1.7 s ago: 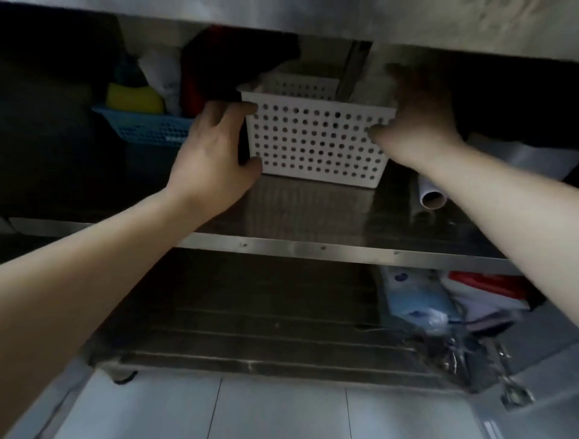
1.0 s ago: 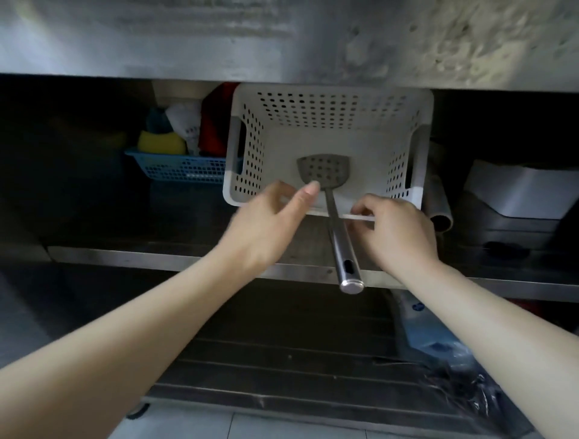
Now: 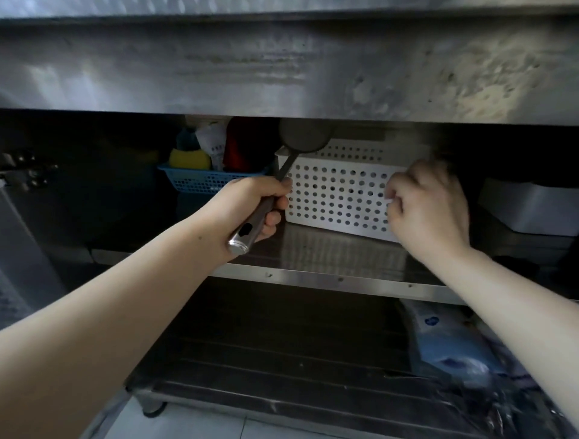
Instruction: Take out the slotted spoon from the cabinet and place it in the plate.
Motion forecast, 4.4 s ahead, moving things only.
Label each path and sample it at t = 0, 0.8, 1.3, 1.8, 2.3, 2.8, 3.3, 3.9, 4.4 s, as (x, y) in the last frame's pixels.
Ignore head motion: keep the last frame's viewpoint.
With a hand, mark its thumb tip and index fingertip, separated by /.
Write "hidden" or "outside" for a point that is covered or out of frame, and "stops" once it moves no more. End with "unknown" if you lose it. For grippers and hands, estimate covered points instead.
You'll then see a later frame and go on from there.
metal slotted spatula: (278, 179) (268, 231) (183, 155) hidden outside outside outside stops
white perforated plastic basket: (344, 188) (356, 189) hidden hidden hidden hidden hidden hidden hidden
left hand: (289, 188)/(296, 184) (262, 207)/(280, 210) outside unknown
right hand: (402, 200)/(397, 192) (321, 197)/(309, 199) (182, 105)/(130, 83) unknown

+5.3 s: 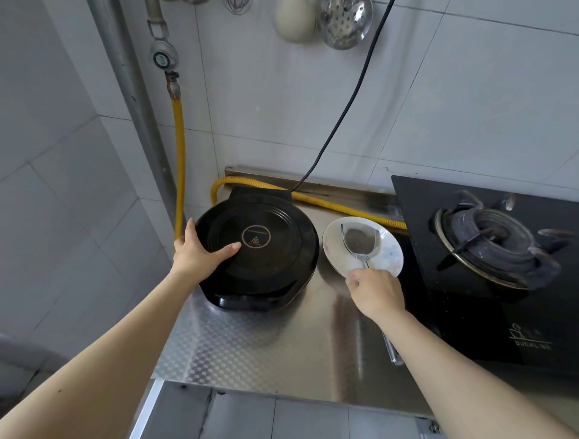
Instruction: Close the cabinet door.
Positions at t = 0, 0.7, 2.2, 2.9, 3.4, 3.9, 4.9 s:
left cabinet door: (148, 409) outside (257, 414) (260, 401) (264, 398) stops
right cabinet door: outside outside outside outside outside outside (440, 438)
left hand: (238, 240)/(192, 218) outside/(101, 426) outside/(319, 435) outside/(378, 425) outside outside outside/(406, 401)
right hand: (355, 274)/(355, 288) (217, 428)/(197, 409) outside outside outside outside outside

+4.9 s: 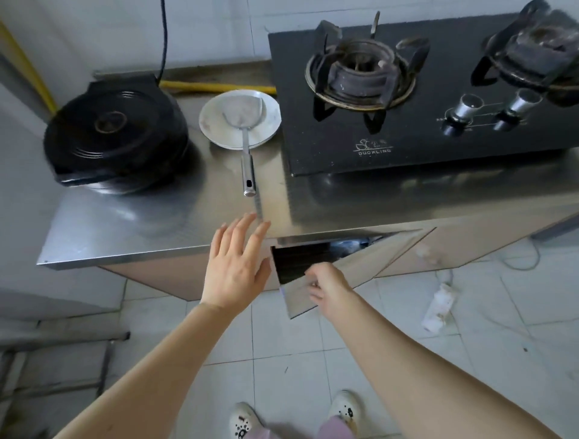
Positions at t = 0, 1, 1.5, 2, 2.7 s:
right cabinet door: (357, 270) (341, 258) stops
left hand: (263, 257)/(262, 222) (252, 256)/(246, 214) (241, 254)/(232, 210) (119, 226)/(102, 178) (86, 184)/(99, 180)
right hand: (306, 275)/(304, 275) (297, 202)/(294, 216) (313, 224)/(313, 244) (256, 202)/(256, 203) (228, 186)/(234, 168)

